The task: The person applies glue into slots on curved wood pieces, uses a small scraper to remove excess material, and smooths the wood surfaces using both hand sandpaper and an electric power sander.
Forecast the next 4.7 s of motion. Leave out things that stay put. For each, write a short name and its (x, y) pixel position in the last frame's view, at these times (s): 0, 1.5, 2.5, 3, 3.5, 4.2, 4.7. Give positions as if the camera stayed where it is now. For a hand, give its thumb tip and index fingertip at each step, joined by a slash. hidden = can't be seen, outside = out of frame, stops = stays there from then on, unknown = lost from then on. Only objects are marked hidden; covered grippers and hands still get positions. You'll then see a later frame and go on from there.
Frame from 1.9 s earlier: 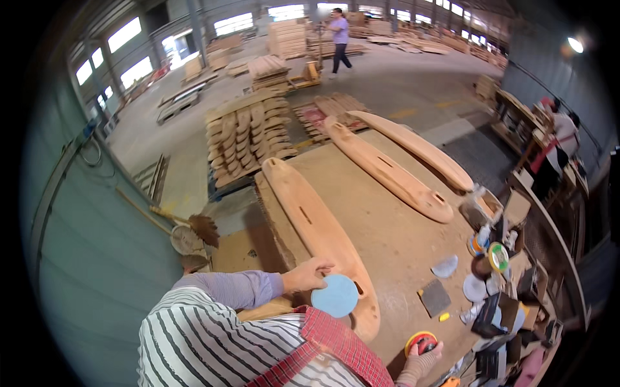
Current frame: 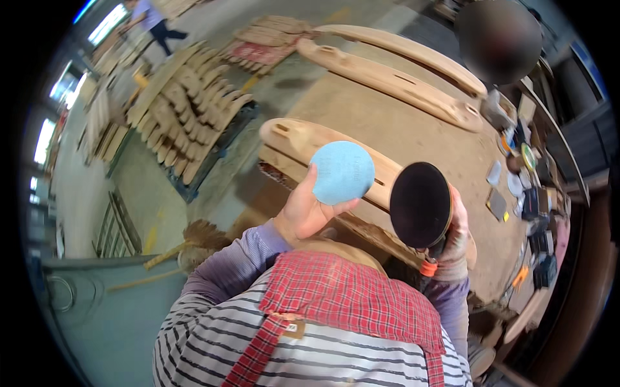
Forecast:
blue round sanding disc: (342, 172) (386, 196) (386, 247) hidden hidden hidden hidden
red and yellow power sander: (421, 206) (415, 207) (396, 261) (392, 218) (370, 170) (420, 199) (323, 130)
curved slotted wood piece: (378, 179) (378, 179) (378, 179) (378, 179) (356, 173) (375, 194) (380, 194)
left hand: (315, 160)/(345, 162) (381, 213)/(403, 213) (400, 251)/(412, 222) (340, 180)/(338, 171) (273, 130)/(273, 125) (298, 125)/(300, 124) (294, 125)/(296, 110)
right hand: (462, 192)/(438, 175) (428, 209)/(441, 192) (407, 228)/(389, 217) (401, 214)/(412, 205) (368, 168)/(379, 162) (421, 193)/(440, 195) (329, 120)/(334, 121)

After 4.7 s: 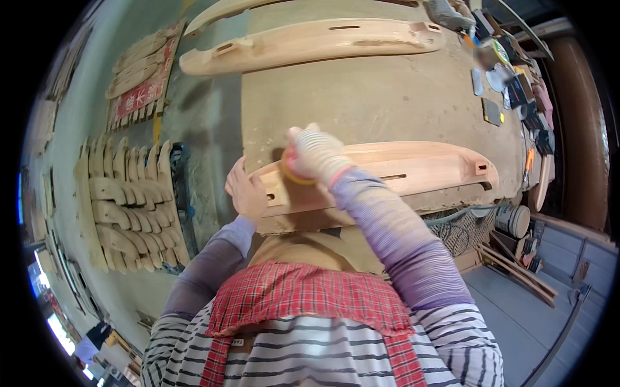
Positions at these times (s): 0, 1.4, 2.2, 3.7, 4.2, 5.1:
red and yellow power sander: (299, 164) (350, 150) (359, 155) (410, 171) (411, 194) (381, 197)
curved slotted wood piece: (384, 168) (373, 174) (357, 180) (370, 173) (372, 177) (379, 153)
left hand: (257, 176)/(245, 158) (262, 177)/(260, 161) (268, 176)/(264, 158) (277, 170)/(274, 159) (273, 193)/(271, 178) (372, 129)/(368, 129)
right hand: (298, 149)/(301, 143) (350, 144)/(360, 135) (355, 154)/(364, 135) (410, 164)/(426, 157) (410, 194)/(430, 187) (371, 206)/(378, 199)

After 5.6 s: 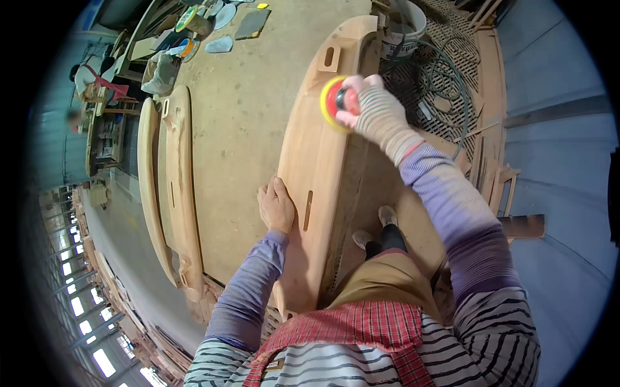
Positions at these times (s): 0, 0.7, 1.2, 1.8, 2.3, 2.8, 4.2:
red and yellow power sander: (342, 102) (342, 183) (325, 128) (318, 155) (319, 156) (310, 222) (334, 184)
left hand: (279, 181)/(278, 176) (276, 186)/(276, 182) (278, 184)/(277, 178) (279, 182)/(280, 177) (282, 237)/(277, 222) (282, 254)/(274, 239) (281, 249)/(275, 233)
right hand: (344, 116)/(352, 92) (350, 204)/(347, 184) (329, 144)/(322, 130) (326, 168)/(317, 149) (317, 154)/(317, 134) (318, 230)/(312, 211) (330, 191)/(338, 167)

